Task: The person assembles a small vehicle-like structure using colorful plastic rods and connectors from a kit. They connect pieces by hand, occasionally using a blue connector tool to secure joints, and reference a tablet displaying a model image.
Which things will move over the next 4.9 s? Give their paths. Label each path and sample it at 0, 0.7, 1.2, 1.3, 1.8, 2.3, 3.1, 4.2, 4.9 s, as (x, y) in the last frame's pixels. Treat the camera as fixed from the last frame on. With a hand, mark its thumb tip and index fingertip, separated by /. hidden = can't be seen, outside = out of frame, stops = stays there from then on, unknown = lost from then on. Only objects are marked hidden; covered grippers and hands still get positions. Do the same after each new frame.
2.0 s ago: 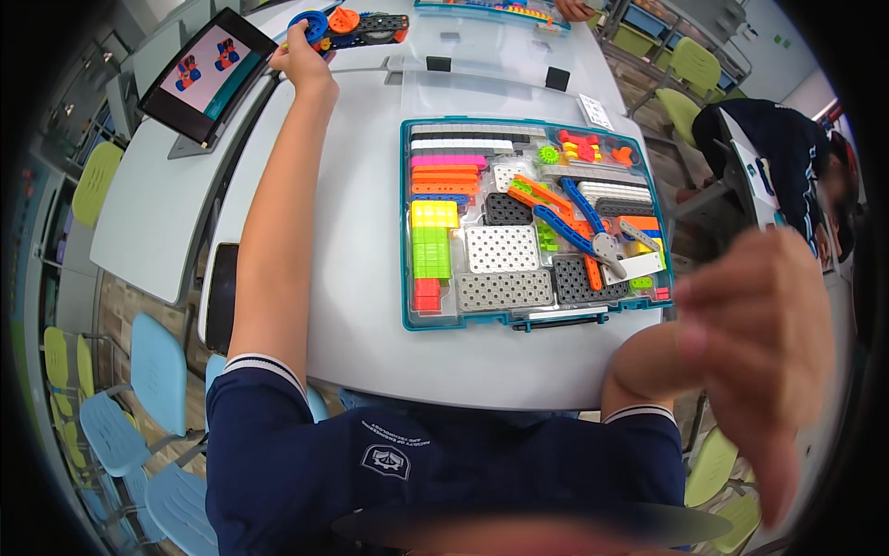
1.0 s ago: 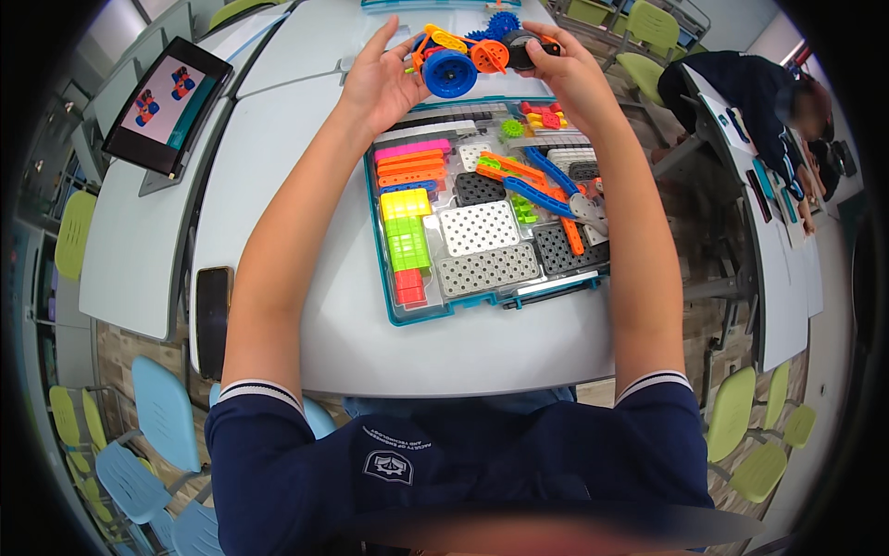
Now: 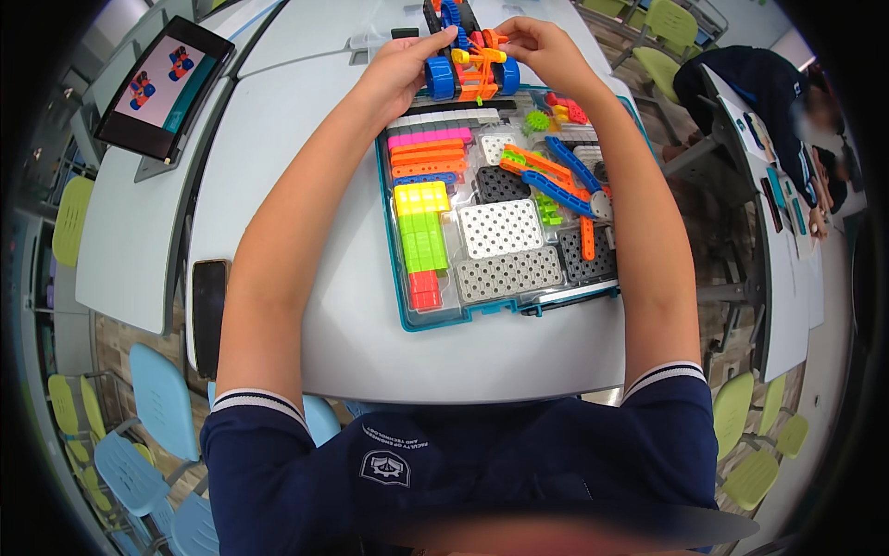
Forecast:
toy vehicle model: (467, 56) (457, 59) (443, 59) (438, 60) (443, 59) (444, 60) (445, 60) (447, 56) (450, 55)
orange round gear: (492, 43) (484, 43) (531, 29) (545, 41) (610, 106) (610, 106) (606, 111) hidden hidden
blue wheel: (508, 75) (496, 75) (481, 69) (478, 69) (480, 70) (482, 70) (483, 69) (486, 68) (490, 60)
blue wheel: (440, 78) (424, 78) (409, 73) (407, 74) (408, 73) (411, 73) (412, 72) (417, 74) (423, 69)
left hand: (455, 30)/(459, 45) (445, 33)/(447, 50) (417, 29)/(421, 44) (417, 29)/(420, 45) (427, 31)/(428, 47) (421, 31)/(423, 45) (423, 32)/(424, 46) (422, 32)/(430, 45) (421, 30)/(422, 46)
right hand: (497, 46)/(491, 37) (488, 45)/(484, 38) (537, 27)/(542, 24) (559, 21)/(565, 24) (611, 95)/(611, 90) (609, 94)/(613, 89) (604, 97)/(608, 103) (474, 40)/(478, 32) (479, 73)/(469, 42)

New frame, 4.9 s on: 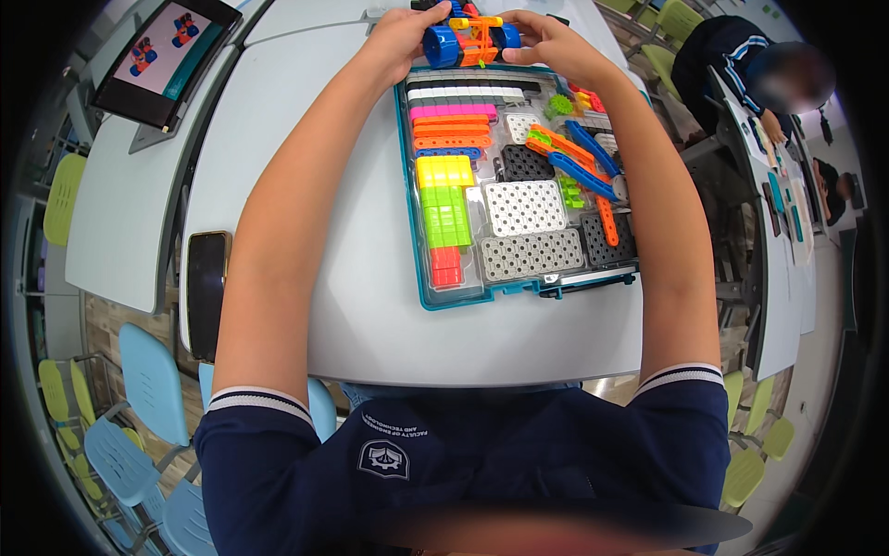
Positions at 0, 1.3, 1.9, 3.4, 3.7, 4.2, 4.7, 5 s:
toy vehicle model: (469, 33) (451, 24) (445, 16) (412, 6) (462, 5) (442, 48) (428, 42) (430, 43)
blue wheel: (510, 42) (486, 22) (478, 5) hidden hidden hidden hidden hidden
blue wheel: (440, 46) (423, 39) (427, 31) (502, 4) (523, 6) (494, 13) (488, 14) (487, 16)
left hand: (441, 7)/(440, 24) outside/(421, 9) outside outside outside outside/(464, 16) outside/(476, 21) outside/(477, 21)
right hand: (499, 54)/(489, 22) (508, 22)/(502, 21) (514, 41)/(514, 35) outside/(508, 8) (541, 1)/(529, 7) (498, 10)/(505, 19) (500, 14)/(507, 6) (500, 18)/(504, 6)

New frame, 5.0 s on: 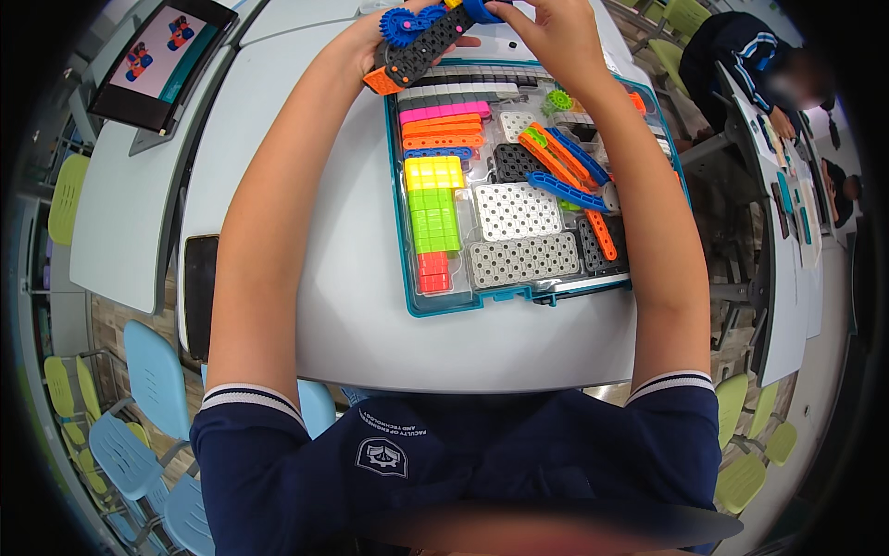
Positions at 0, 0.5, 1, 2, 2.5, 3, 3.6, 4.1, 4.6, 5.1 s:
toy vehicle model: (424, 39) (425, 40) (419, 39) (385, 34) (413, 40) (402, 37) (381, 35) (420, 40) (477, 38) (504, 26)
blue wheel: (482, 10) (482, 11) (475, 13) (473, 10) (472, 9) (494, 11) (449, 31) stops
left hand: outside/(473, 14) outside/(449, 21) outside/(440, 23) outside/(411, 6) outside/(438, 12) outside/(424, 5) outside outside outside (450, 5)/outside
right hand: (494, 11)/outside (496, 13)/(504, 4) (491, 13)/(499, 7) (508, 47)/(507, 43) (486, 32)/outside (485, 28)/outside (452, 38)/(464, 11) (447, 8)/(453, 15) outside/(473, 7) outside

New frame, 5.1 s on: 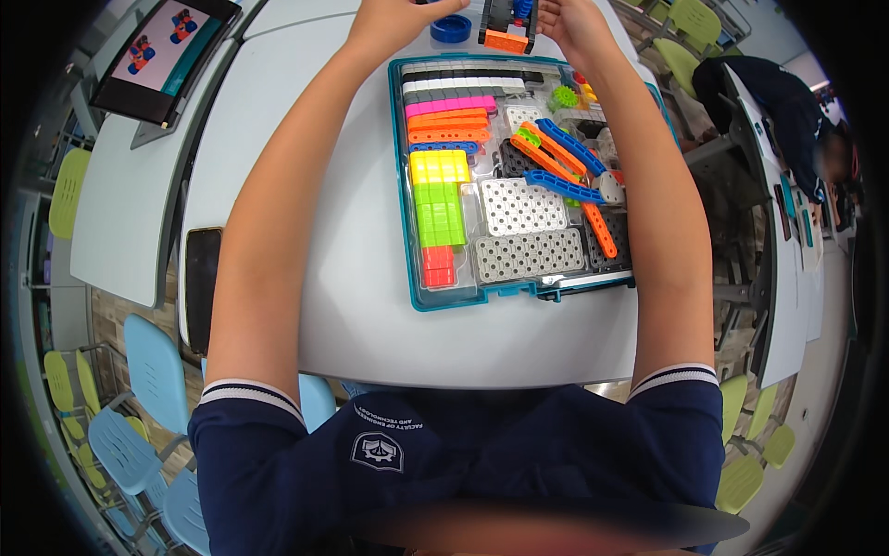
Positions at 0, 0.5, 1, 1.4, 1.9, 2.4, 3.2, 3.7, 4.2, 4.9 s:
toy vehicle model: (510, 22) (506, 25) (505, 26) (503, 27) (490, 29) (483, 36) (484, 43) (483, 32) (484, 43) (452, 57)
blue wheel: (428, 3) (426, 9) (410, 13) hidden hidden hidden hidden hidden hidden hidden
left hand: outside (433, 23)/(399, 3) (431, 19)/outside (416, 20)/(431, 11) outside (453, 1)/(449, 8) outside/(450, 10) outside/(440, 3) outside/(457, 3) (430, 4)/(438, 16)
right hand: outside outside outside outside outside outside/(477, 6) (486, 8)/(477, 15) outside outside (500, 2)/outside

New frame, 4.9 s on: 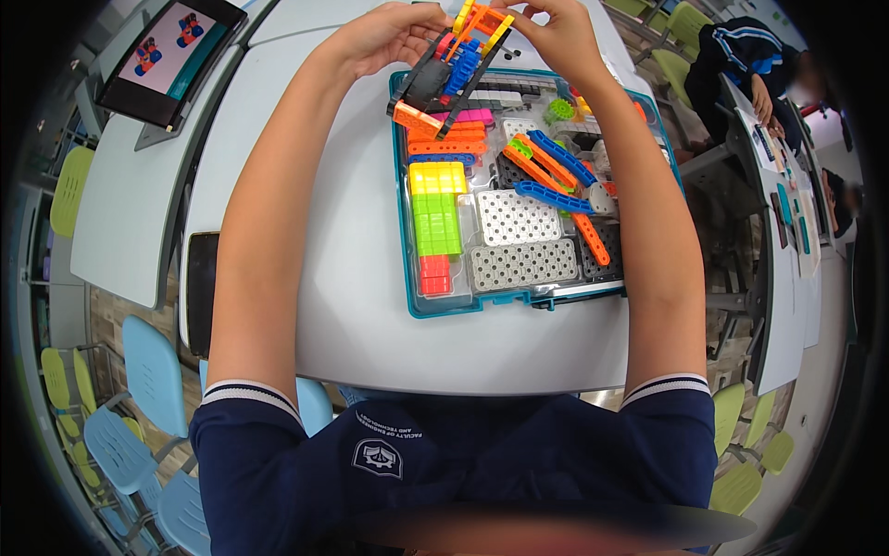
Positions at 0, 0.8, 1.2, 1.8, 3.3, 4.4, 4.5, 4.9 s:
toy vehicle model: (451, 69) (448, 73) (450, 64) (448, 52) (464, 20) (479, 27) stops
blue-handled connector pliers: (567, 179) (567, 179) (567, 179) (567, 179) (567, 179) (557, 166) (562, 149) (588, 62)
left hand: (431, 16)/(439, 28) (434, 18)/(441, 32) (431, 12)/(432, 27) outside/(427, 19) (466, 25)/outside (474, 20)/(479, 10) (475, 21)/(483, 13) (466, 13)/(478, 12)
right hand: (500, 15)/(497, 9) (507, 5)/(512, 2) (489, 5)/outside outside (482, 15)/(478, 31) (545, 182)/(571, 164) (548, 155)/(569, 152) (562, 41)/(570, 51)

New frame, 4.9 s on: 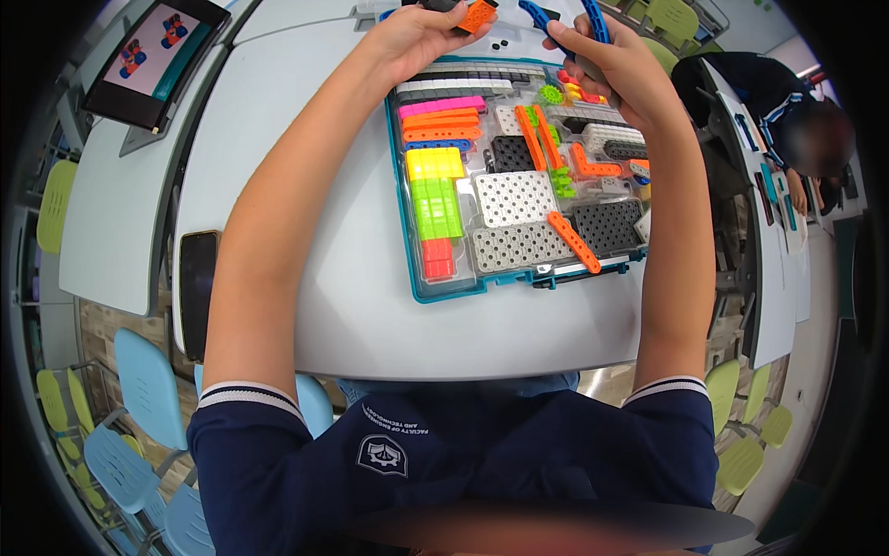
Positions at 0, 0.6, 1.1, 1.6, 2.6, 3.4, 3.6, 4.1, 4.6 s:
blue-handled connector pliers: (581, 47) (568, 57) (568, 59) (569, 61) (567, 61) (569, 58) (570, 59) (568, 58) (557, 53)
left hand: (453, 5)/(464, 4) (464, 10)/(471, 8) (466, 12)/(470, 10) (466, 14)/(470, 13) (465, 17)/(471, 17) (488, 31)/outside (487, 32)/outside (497, 44)/(492, 13) (493, 39)/(473, 4)
right hand: (551, 29)/(557, 39) (543, 54)/(544, 66) (545, 58)/(544, 65) (552, 62)/(545, 63) (550, 65)/(543, 66) (550, 56)/(543, 57) (550, 57)/(546, 65) (547, 58)/(543, 68) (536, 45)/(536, 46)

